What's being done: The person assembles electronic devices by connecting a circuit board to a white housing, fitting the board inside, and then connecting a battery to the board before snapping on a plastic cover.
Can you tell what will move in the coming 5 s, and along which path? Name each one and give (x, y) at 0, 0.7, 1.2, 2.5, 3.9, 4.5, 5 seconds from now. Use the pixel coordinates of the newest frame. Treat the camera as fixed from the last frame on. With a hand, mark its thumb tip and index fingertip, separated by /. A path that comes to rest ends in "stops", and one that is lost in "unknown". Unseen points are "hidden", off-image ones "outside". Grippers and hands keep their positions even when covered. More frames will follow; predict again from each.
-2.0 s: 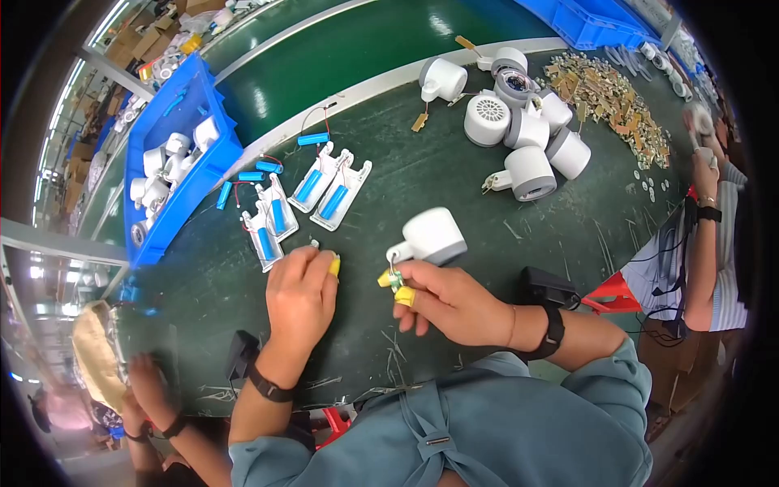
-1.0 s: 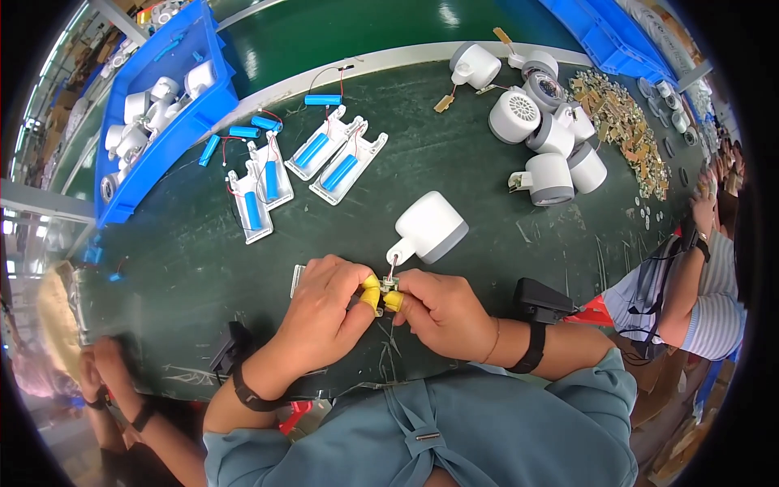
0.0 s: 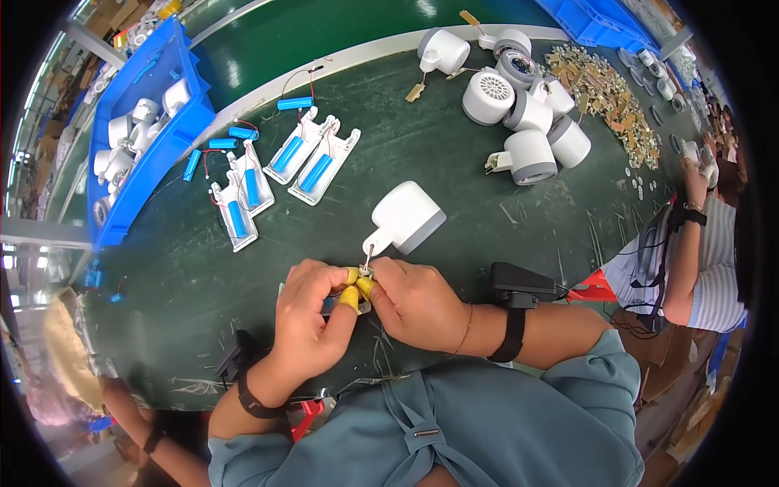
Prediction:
white fan housing with circuit board: (407, 218) (407, 218) (405, 219) (127, 311) (117, 328) stops
white fan housing with circuit board: (531, 157) (531, 157) (531, 157) (531, 157) (531, 157) (526, 154) (343, 201)
white cover with blue battery: (329, 303) (338, 292) (351, 291) (129, 353) (136, 366) stops
white cover with blue battery: hidden hidden hidden (204, 296) (274, 279) (273, 297) (295, 299)
left hand: (343, 300)/(350, 280) (349, 289)/(342, 273) (336, 288)/(331, 264) (120, 328)/(122, 323) (274, 277)/(273, 263) (271, 290)/(275, 278) (313, 295)/(315, 281)
right hand: (371, 286)/(375, 279) (355, 298)/(368, 287) (347, 300)/(363, 287) (370, 328)/(368, 323) (488, 163)/(469, 165) (474, 167)/(454, 168) (370, 282)/(365, 299)

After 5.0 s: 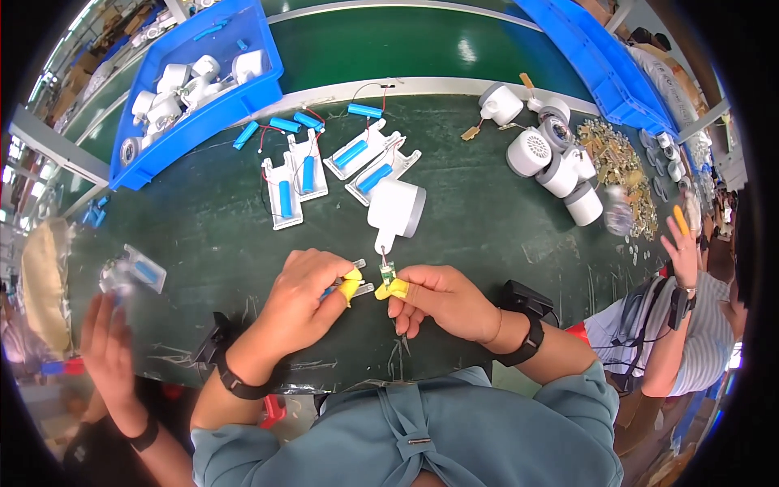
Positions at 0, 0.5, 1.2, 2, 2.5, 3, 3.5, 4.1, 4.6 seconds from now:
white fan housing with circuit board: (396, 207) (395, 208) (396, 206) (399, 210) (398, 209) (401, 207) (395, 214) (372, 237) (360, 269)
white cover with blue battery: (338, 285) (352, 273) (347, 282) (336, 301) (341, 302) (333, 291) (334, 307) (321, 317) (322, 340)
left hand: (341, 289)/(350, 275) (352, 300)/(360, 277) (347, 290)/(353, 271) (347, 300)/(350, 267) (355, 306)/(358, 275) (354, 289)/(352, 265) (338, 288)/(340, 270) (321, 301)/(322, 292) (332, 352)/(323, 336)
right hand: (400, 287)/(390, 303) (389, 295)/(378, 306) (381, 295)/(377, 303) (368, 287)/(368, 284) (369, 289)/(371, 286) (364, 290)/(374, 289) (346, 299)/(365, 295) (367, 312)/(383, 303) (423, 308)/(427, 300)

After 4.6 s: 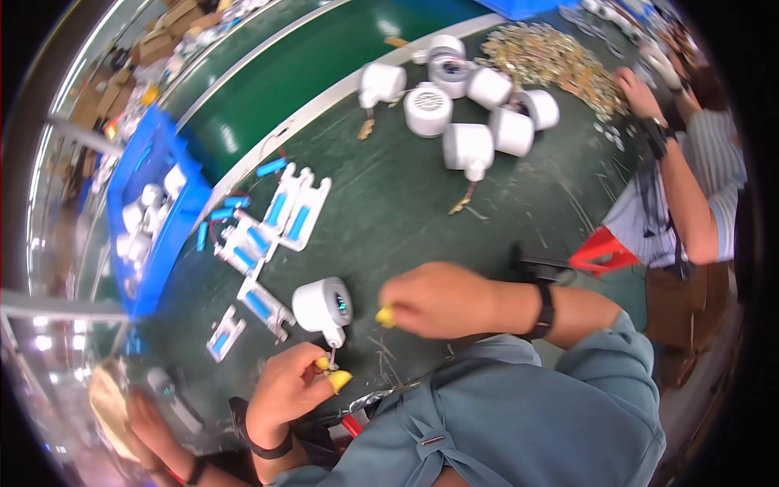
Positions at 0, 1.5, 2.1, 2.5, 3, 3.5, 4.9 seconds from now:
white fan housing with circuit board: (321, 304) (181, 391) stops
white fan housing with circuit board: (469, 146) (317, 259) (318, 260) (318, 262) (318, 262) (317, 261) (330, 270)
white cover with blue battery: (314, 375) (171, 367) stops
white cover with blue battery: (263, 306) (346, 322) (333, 331) (333, 333) (336, 336) (332, 331) (315, 329)
left hand: (337, 379)/(324, 369) (356, 322)/(358, 304) (348, 327)/(348, 312) (345, 330)/(349, 315) (349, 333)/(343, 314) (350, 327)/(344, 308) (378, 324)/(365, 315)
right hand: (398, 312)/(401, 303) (388, 292)/(361, 285) (379, 314)/(372, 318) (380, 315)/(373, 318) (370, 311)/(372, 307) (368, 307)/(369, 302) (404, 264)/(397, 261)

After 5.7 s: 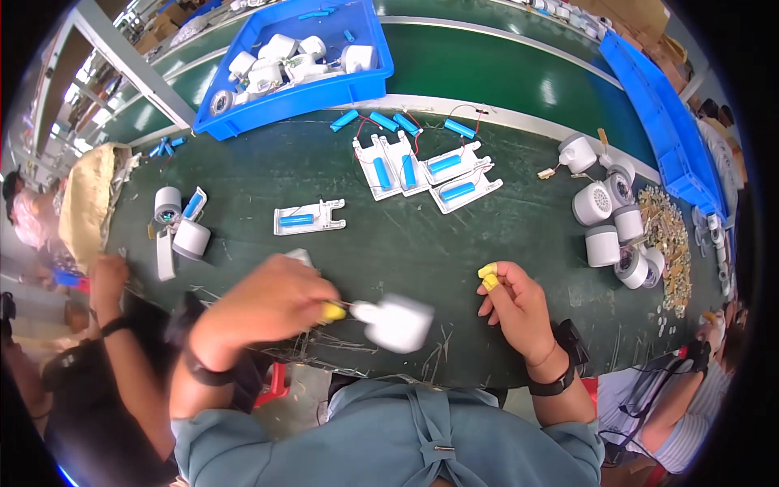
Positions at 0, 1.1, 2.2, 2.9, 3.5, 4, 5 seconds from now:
white fan housing with circuit board: (398, 323) hidden (203, 258) stops
white fan housing with circuit board: (602, 246) (602, 246) (602, 246) (466, 226) (465, 219) (467, 223) (465, 226)
white cover with blue battery: (308, 218) (309, 210) (325, 224) (421, 280) (419, 290) (415, 295) (408, 297)
left hand: (324, 311)/(330, 306) (300, 220)/(311, 188) (337, 257)/(357, 245) (421, 285)/(438, 278) (425, 296)/(437, 277) (426, 297)/(437, 283) (424, 303)/(440, 284)
right hand: (491, 282)/(484, 274) (490, 283)/(489, 275) (624, 257)/(623, 248) (476, 297)/(457, 294) (460, 299)/(445, 296) (456, 304)/(443, 297) (446, 302)/(451, 289)

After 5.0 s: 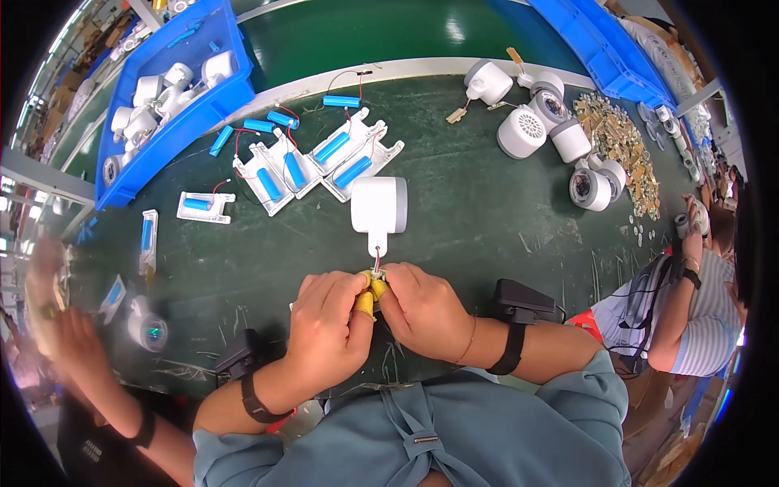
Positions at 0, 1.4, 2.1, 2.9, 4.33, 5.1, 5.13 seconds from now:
white fan housing with circuit board: (379, 206) (355, 214) (203, 291) (148, 267) stops
white fan housing with circuit board: (487, 82) (487, 82) (487, 82) (448, 161) (416, 217) stops
white cover with blue battery: (341, 304) (309, 300) (171, 282) (149, 309) stops
white cover with blue battery: (204, 206) (204, 206) (204, 206) (213, 212) (361, 307) stops
left hand: (359, 305)/(367, 282) (319, 295)/(324, 281) (160, 298)/(156, 290) (215, 209)/(217, 193) (361, 303)/(374, 286) (368, 300)/(380, 282) (370, 300)/(381, 282)
right hand: (385, 293)/(386, 279) (362, 305)/(372, 293) (422, 173)/(432, 164) (444, 210)/(433, 203) (404, 298)/(396, 291) (402, 289)/(401, 278) (402, 289)/(401, 278)

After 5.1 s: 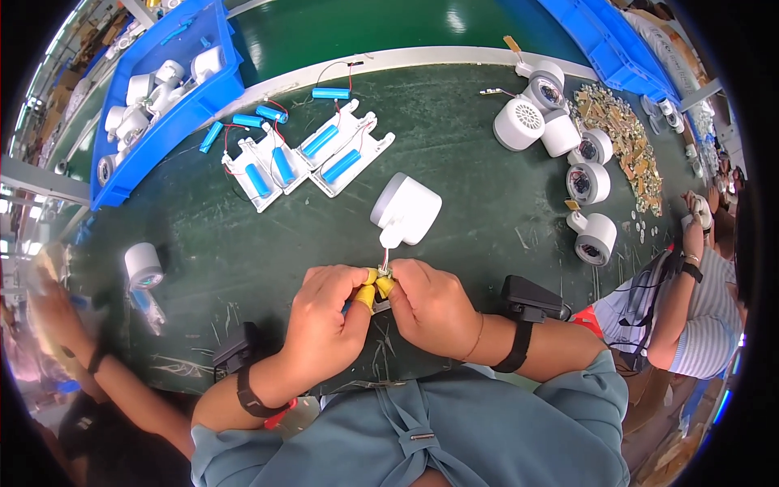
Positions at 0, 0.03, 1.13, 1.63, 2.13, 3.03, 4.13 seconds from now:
white fan housing with circuit board: (405, 209) (406, 210) (406, 215) (398, 215) (399, 238) (419, 251) (106, 292)
white cover with blue battery: (347, 304) (347, 305) (351, 301) (334, 287) (334, 300) (332, 296) (115, 343)
left hand: (358, 297)/(369, 279) (360, 298)/(370, 280) (371, 291)/(370, 273) (335, 289)/(332, 271) (333, 292)/(332, 277) (336, 287)/(338, 268) (330, 209)/(329, 165)
right hand: (393, 286)/(392, 275) (394, 286)/(392, 275) (381, 295)/(388, 278) (392, 246)/(419, 188) (398, 274)/(401, 194) (418, 276)/(429, 207) (450, 148)/(449, 142)

